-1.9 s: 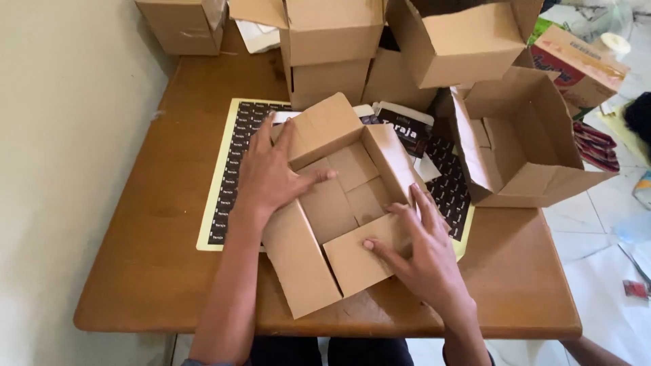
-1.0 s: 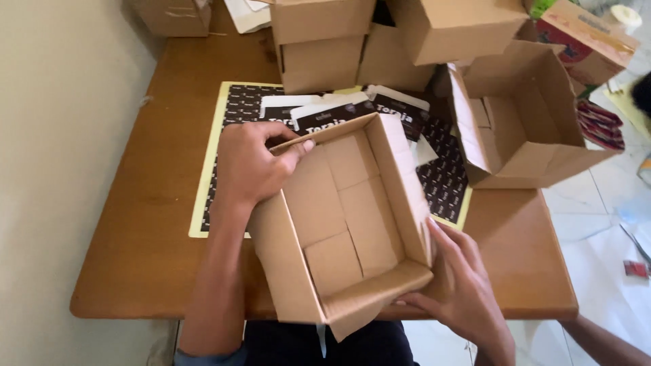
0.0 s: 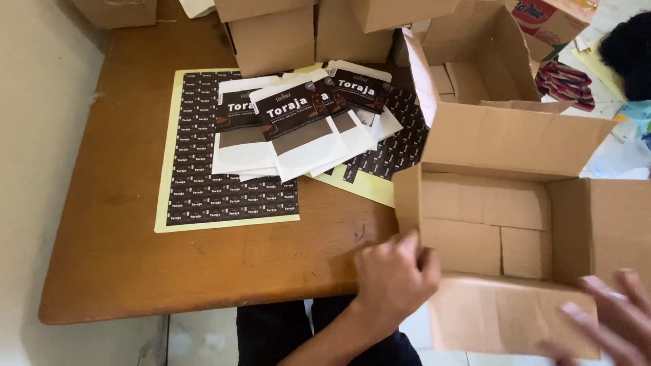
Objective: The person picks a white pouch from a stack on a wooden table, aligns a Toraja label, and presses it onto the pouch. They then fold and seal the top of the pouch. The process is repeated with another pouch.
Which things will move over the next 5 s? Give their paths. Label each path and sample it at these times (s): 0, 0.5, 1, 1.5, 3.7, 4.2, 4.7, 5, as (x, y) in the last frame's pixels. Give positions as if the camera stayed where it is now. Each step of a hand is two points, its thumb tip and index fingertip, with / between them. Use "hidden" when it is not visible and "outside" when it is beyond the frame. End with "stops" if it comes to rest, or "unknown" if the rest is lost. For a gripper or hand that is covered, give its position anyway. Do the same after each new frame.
open brown cardboard box: (498, 229) (504, 198) stops
white pouch with Toraja label: (298, 124) (298, 124) (298, 124) (284, 122) (254, 102) (254, 102) (254, 102) (289, 131)
left hand: (425, 253)/(411, 261) (402, 224)/(402, 236) (307, 105)/(299, 119) (270, 102)/(255, 100) unknown
right hand: (549, 343)/(568, 305) (392, 247)/(401, 216) (318, 107)/(344, 76) (321, 115)/(335, 94) unknown

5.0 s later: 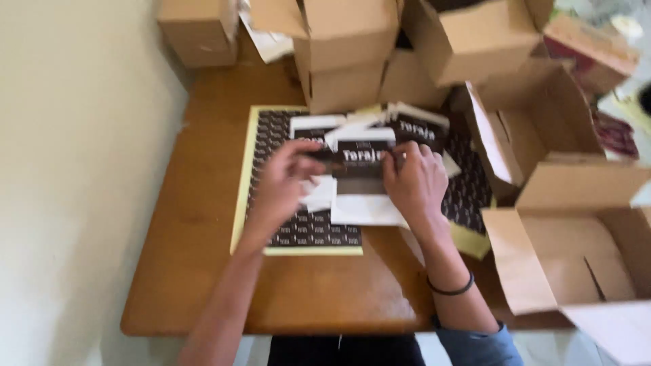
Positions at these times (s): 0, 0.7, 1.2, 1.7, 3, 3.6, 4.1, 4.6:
white pouch with Toraja label: (366, 177) (374, 161) (376, 171) (371, 181) (368, 197) stops
left hand: (304, 164)/(315, 149) (366, 151)/(324, 115) (376, 162)/(362, 145) (374, 160)/(366, 150) (370, 150)/(364, 161) stops
right hand: (381, 160)/(399, 160) (378, 147)/(411, 122) (382, 154)/(385, 145) (376, 150)/(379, 150) (366, 149)/(375, 162) (368, 148)/(376, 158) stops

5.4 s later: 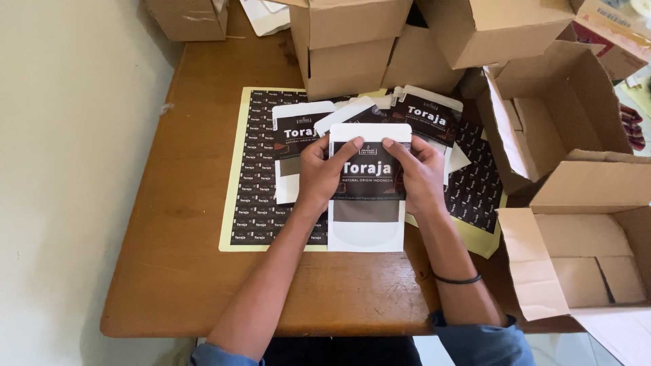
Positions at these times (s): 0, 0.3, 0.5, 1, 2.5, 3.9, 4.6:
left hand: (366, 138)/(358, 145) (364, 139)/(356, 142) (362, 136)/(355, 139) (344, 136)/(348, 151) (336, 131)/(340, 168) (373, 147)/(364, 159) (367, 152)/(359, 155)
right hand: (379, 139)/(384, 143) (382, 137)/(385, 143) (383, 136)/(386, 144) (394, 138)/(394, 147) (394, 133)/(384, 156) (377, 145)/(382, 158) (370, 152)/(380, 156)

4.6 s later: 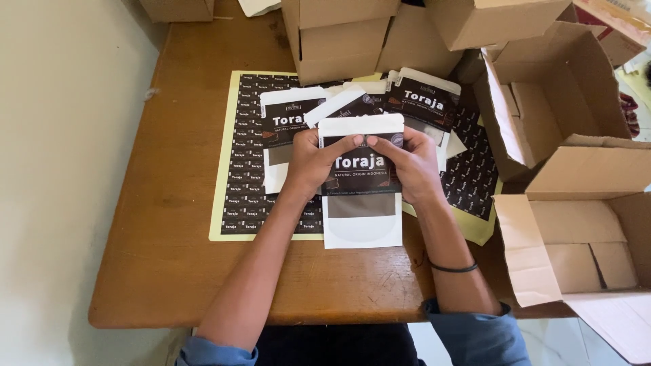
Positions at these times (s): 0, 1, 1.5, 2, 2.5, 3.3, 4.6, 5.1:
left hand: (361, 137)/(352, 140) (362, 128)/(355, 140) (361, 131)/(352, 136) (367, 135)/(357, 139) (366, 135)/(357, 139) (365, 133)/(356, 135) (330, 121)/(336, 143) (328, 117)/(338, 146)
right hand: (364, 136)/(373, 140) (365, 131)/(373, 137) (367, 128)/(375, 139) (366, 132)/(374, 139) (367, 133)/(374, 138) (365, 132)/(373, 137) (397, 112)/(380, 137) (402, 110)/(385, 138)

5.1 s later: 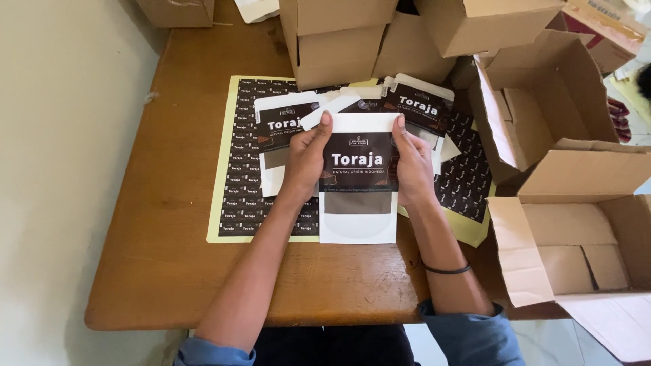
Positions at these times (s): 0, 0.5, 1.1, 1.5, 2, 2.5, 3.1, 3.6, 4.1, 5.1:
left hand: (325, 121)/(335, 149) (331, 121)/(338, 152) (365, 140)/(358, 142) (362, 136)/(355, 140) (364, 136)/(357, 142) (363, 133)/(354, 137) (354, 127)/(347, 133) (351, 125)/(343, 126) (335, 119)/(323, 139) (355, 135)/(352, 140)
right hand: (397, 114)/(381, 142) (400, 111)/(382, 136) (393, 114)/(374, 137) (367, 131)/(371, 139) (361, 135)/(370, 142) (361, 134)/(368, 139) (367, 131)/(371, 134) (376, 128)/(377, 131) (380, 123)/(374, 138) (364, 131)/(371, 135)

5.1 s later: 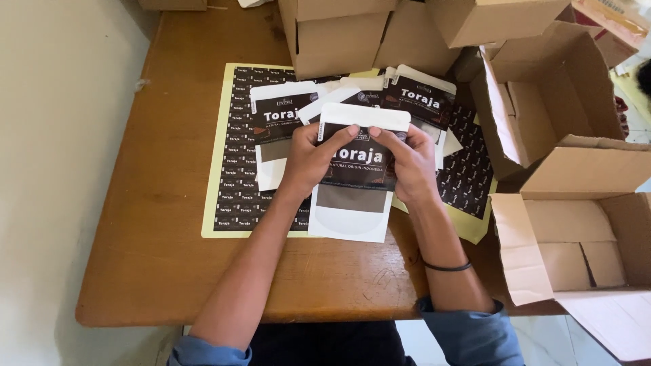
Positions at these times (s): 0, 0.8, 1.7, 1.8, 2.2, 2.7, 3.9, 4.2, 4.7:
white pouch with Toraja label: (356, 172) (355, 178) (358, 174) (356, 173) (355, 176) (362, 174) (358, 122) (365, 119) (363, 107)
left hand: (357, 129)/(353, 133) (361, 128)/(351, 129) (357, 119)/(347, 122) (351, 119)/(343, 120) (339, 113)/(341, 131) (326, 103)/(340, 141) (363, 130)/(350, 134) (369, 138)/(355, 136) (367, 135)/(357, 129)
right hand: (367, 125)/(374, 129) (365, 128)/(372, 132) (380, 122)/(385, 128) (385, 115)/(384, 130) (388, 111)/(374, 133) (403, 108)/(378, 130) (364, 134)/(373, 126) (363, 134)/(372, 123) (361, 140)/(371, 123)

